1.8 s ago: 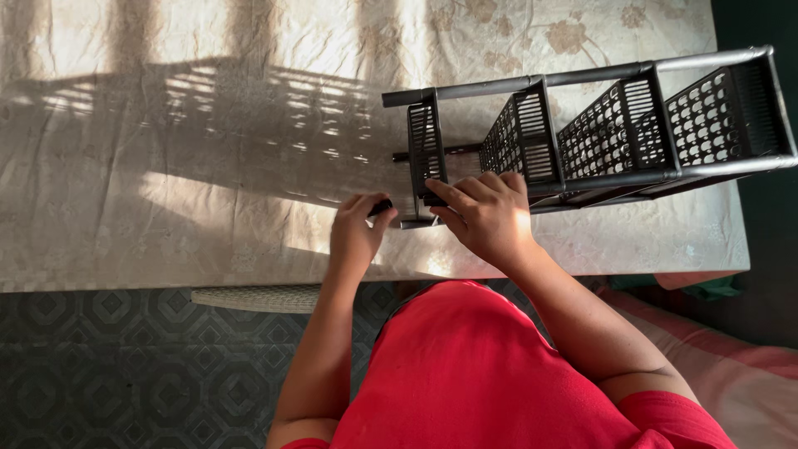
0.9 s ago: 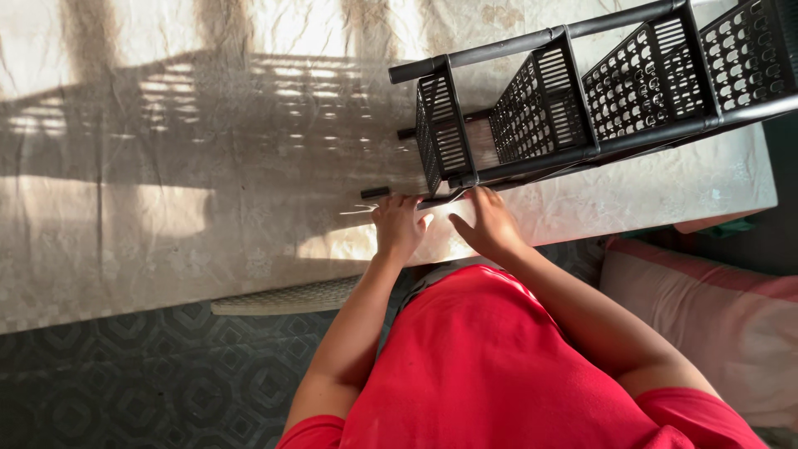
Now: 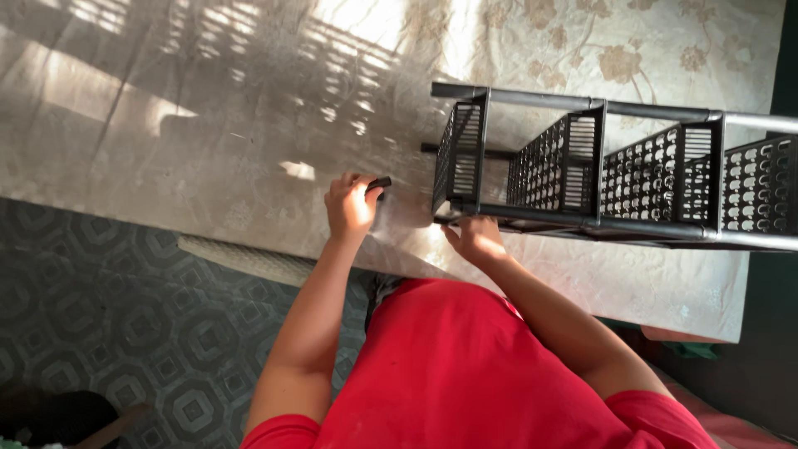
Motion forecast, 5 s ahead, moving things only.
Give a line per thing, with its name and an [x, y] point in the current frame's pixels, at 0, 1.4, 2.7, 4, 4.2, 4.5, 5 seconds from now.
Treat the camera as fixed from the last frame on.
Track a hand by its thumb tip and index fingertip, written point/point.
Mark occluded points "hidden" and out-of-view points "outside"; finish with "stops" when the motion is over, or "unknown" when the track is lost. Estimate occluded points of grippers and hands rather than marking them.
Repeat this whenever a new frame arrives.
black plastic tiered rack: [658, 177] [650, 165] [651, 151] [658, 157] [655, 158] [676, 161] [670, 167]
short black plastic tube: [379, 183] [381, 154] stops
short black plastic tube: [451, 90] [454, 83] [397, 100] [392, 151] stops
short black plastic tube: [429, 147] [429, 147] [429, 147] [435, 153] [433, 152] [422, 144] [393, 141]
left hand: [379, 190]/[374, 180] [455, 109]/[463, 76] [395, 104]/[394, 88] [433, 162]/[440, 151] [430, 158]/[438, 154] [416, 149]/[420, 143] [394, 141]/[395, 123]
right hand: [444, 229]/[450, 221] [481, 133]/[487, 98] [479, 108]/[482, 71] [433, 220]/[468, 140] [439, 212]/[465, 152] [456, 212]/[485, 152] [449, 210]/[477, 155]

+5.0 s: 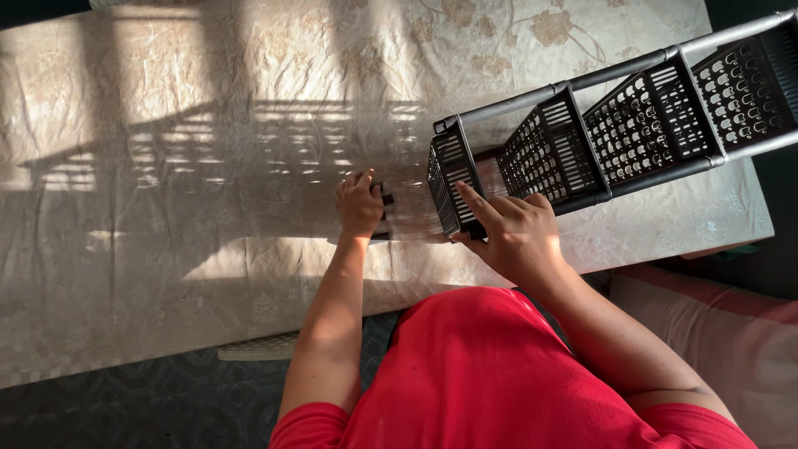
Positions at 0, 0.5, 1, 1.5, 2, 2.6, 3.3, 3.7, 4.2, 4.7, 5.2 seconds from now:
black plastic tiered rack: [642, 127] [646, 128] [649, 125] [653, 117] [641, 111] [638, 112] [646, 115] [644, 121] [626, 119] [622, 114] [621, 114]
black perforated basket tray: [454, 181] [457, 155] [455, 152] [456, 146] [459, 186] [448, 192] [447, 183] [438, 178] [425, 179] [423, 180] [428, 187]
left hand: [377, 187]/[372, 171] [485, 251]/[487, 206] [485, 234]/[481, 205] [487, 230]/[481, 204] [454, 155]/[449, 133] [440, 127]/[436, 113] [460, 245]/[456, 215] [466, 231]/[459, 230] [454, 235]/[444, 228] [392, 133]/[412, 137] [432, 149]/[429, 146]
right hand: [455, 242]/[459, 184] [488, 234]/[498, 215] [495, 231]/[492, 209] [496, 227]/[490, 206] [488, 164]/[483, 154] [462, 131]/[449, 124] [486, 245]/[480, 226] [471, 237]/[465, 227] [461, 210]/[450, 200] [435, 158]/[431, 149] [436, 155]/[434, 153]

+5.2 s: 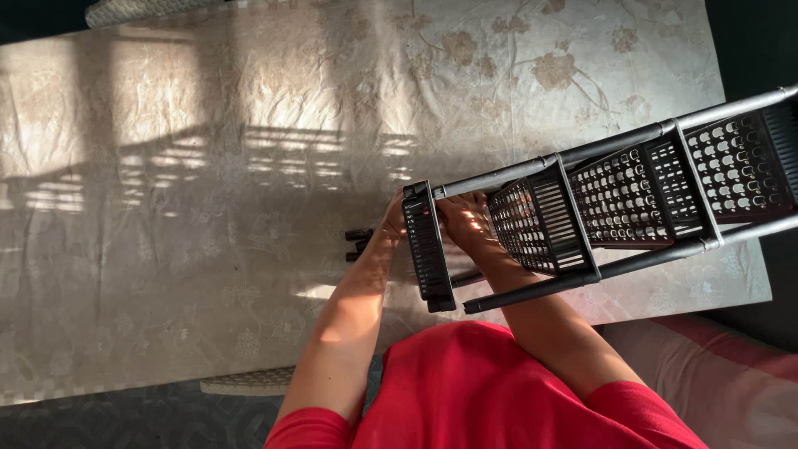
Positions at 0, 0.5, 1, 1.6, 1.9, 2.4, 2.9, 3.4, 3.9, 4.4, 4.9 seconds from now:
black plastic tiered rack: [633, 197] [637, 194] [640, 190] [649, 194] [638, 197] stops
black perforated basket tray: [426, 247] [426, 251] [437, 255] [433, 257] [381, 286] [332, 310] [310, 267] [315, 276] [295, 277] stops
long black plastic tube: [526, 292] [526, 292] [526, 292] [526, 292] [526, 292] [526, 292] [526, 292] [526, 292] [526, 292] [536, 317] [493, 300]
left hand: [433, 206]/[431, 201] [429, 197]/[430, 208] [409, 188]/[426, 193] [405, 199]/[414, 205] [368, 227]/[383, 228] [300, 265]/[294, 260] [281, 302]/[278, 281] [298, 308]/[287, 292] [312, 293]/[290, 273] [523, 344]/[529, 312] [560, 309]/[538, 304]
right hand: [437, 211]/[436, 207] [435, 211]/[435, 209] [433, 210]/[432, 208] [440, 214]/[436, 201] [434, 224]/[425, 208] [378, 286]/[373, 268] [353, 246]/[351, 207] [348, 281]/[346, 244] [418, 301]/[418, 275] [561, 348]/[557, 332] [592, 307]/[594, 289]

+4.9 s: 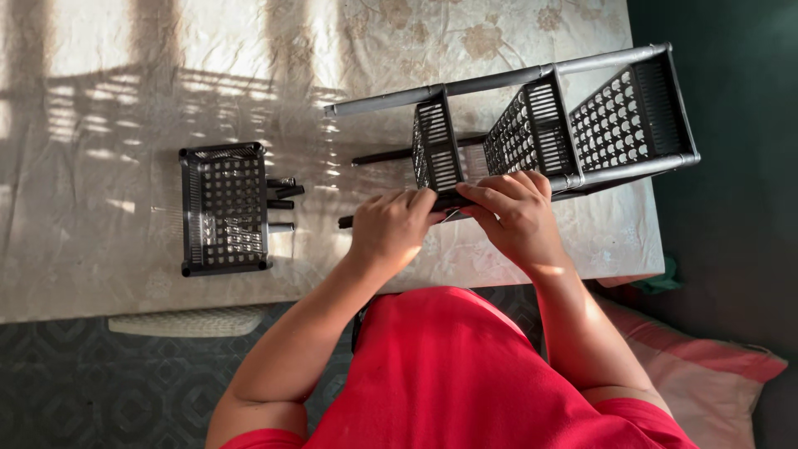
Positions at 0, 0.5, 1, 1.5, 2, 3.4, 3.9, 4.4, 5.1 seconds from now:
black plastic tiered rack: [530, 135] [512, 145] [508, 135] [520, 140] [512, 142] [512, 142] [512, 142] [508, 130] [516, 136]
long black plastic tube: [389, 212] [371, 166] hidden hidden hidden [300, 190] stops
long black plastic tube: [379, 101] [379, 101] [334, 125] [322, 153] hidden [310, 183] stops
long black plastic tube: [382, 156] [382, 156] [382, 156] [382, 156] [382, 156] [382, 156] [375, 151] [373, 157] [390, 209]
left hand: [441, 216]/[421, 208] [392, 170]/[373, 147] [358, 115]/[365, 109] [329, 155]/[324, 139] [319, 220]/[325, 210] [334, 180]/[330, 151] [392, 161]/[395, 141] [395, 158]/[393, 145] [403, 218]/[404, 202]
right hand: [464, 208]/[463, 188] [443, 231]/[444, 207] [392, 120]/[392, 91] [388, 121]/[390, 81] [328, 208]/[326, 197] [336, 207]/[332, 184] [374, 240]/[376, 232] [410, 211]/[422, 196] [422, 217]/[425, 207]

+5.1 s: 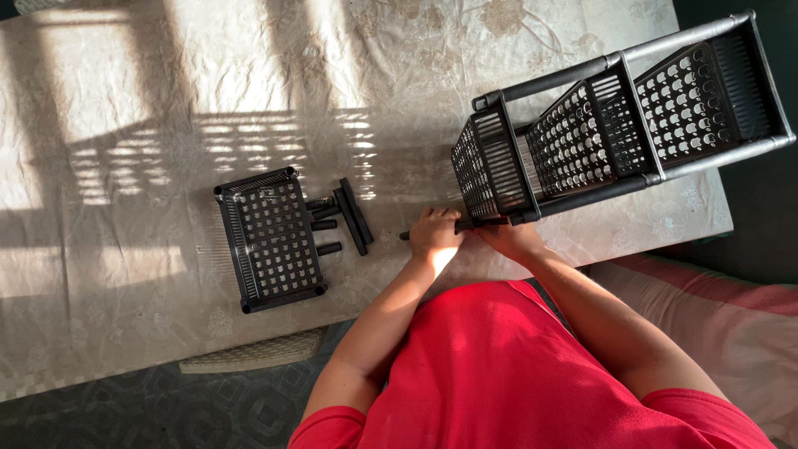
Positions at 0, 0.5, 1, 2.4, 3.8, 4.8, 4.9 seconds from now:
black plastic tiered rack: [583, 137] [593, 136] [557, 147] [557, 147] [573, 136] [560, 127] [585, 124]
black perforated basket tray: [493, 162] [493, 162] [493, 162] [493, 162] [453, 169] [451, 174] [445, 171]
long black plastic tube: [446, 226] [439, 233] [368, 250] [330, 219] stops
long black plastic tube: [433, 231] [417, 240] [387, 263] [354, 198] stops
long black plastic tube: hidden hidden hidden hidden [505, 158] [479, 147] [476, 146]
left hand: [461, 232]/[458, 216] [439, 240]/[434, 236] [385, 249]/[383, 248] [440, 236]/[435, 210] [474, 216]/[469, 204] [441, 113]/[437, 108] [432, 115]/[428, 111]
right hand: [478, 227]/[479, 217] [482, 233]/[488, 216] [414, 280]/[412, 258] [462, 252]/[462, 235] [526, 212]/[529, 189] [454, 118]/[450, 111] [477, 108]/[467, 100]

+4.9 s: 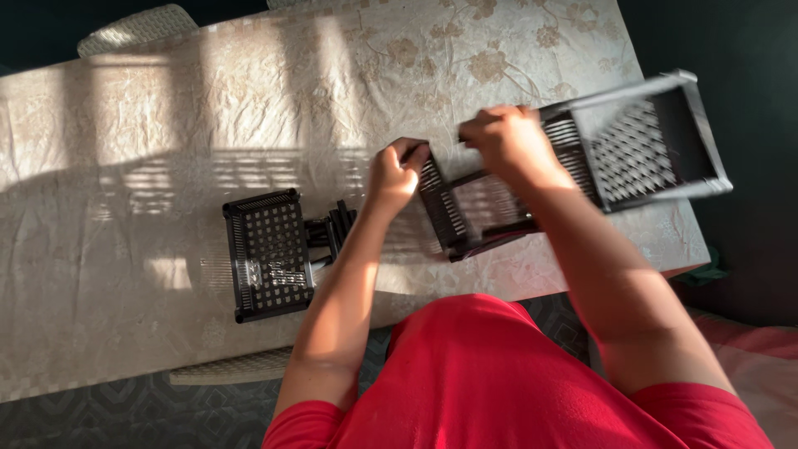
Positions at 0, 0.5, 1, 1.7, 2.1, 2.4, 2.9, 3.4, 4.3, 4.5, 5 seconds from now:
black perforated basket tray: [440, 203] [424, 208] [428, 206] [436, 208] [431, 212] [431, 214] [443, 208] [442, 210] [411, 207] [410, 222] [395, 234]
long black plastic tube: [469, 178] [464, 183] [464, 182] [469, 180] [465, 183] [477, 181] [486, 185] stops
long black plastic tube: [489, 244] [484, 251] [486, 251] [482, 254] [475, 248] [478, 246] [493, 255] [503, 257] [511, 239] stops
left hand: [429, 151]/[425, 148] [417, 148]/[424, 144] [420, 147]/[433, 148] [425, 148]/[439, 150] [413, 152]/[425, 163] [415, 150]/[427, 162] [433, 149]/[442, 158] [437, 150]/[447, 164] [416, 270]/[397, 264] [416, 288]/[406, 281] [354, 259]/[333, 241]
right hand: [468, 145]/[460, 139] [464, 146]/[456, 120] [478, 161]/[475, 133] [451, 224]/[448, 203] [441, 194]/[434, 189] [459, 188]/[453, 181] [467, 263]/[457, 258] [483, 263]/[472, 258] [481, 202]/[445, 220] [453, 235]/[448, 224] [433, 262]/[435, 231]

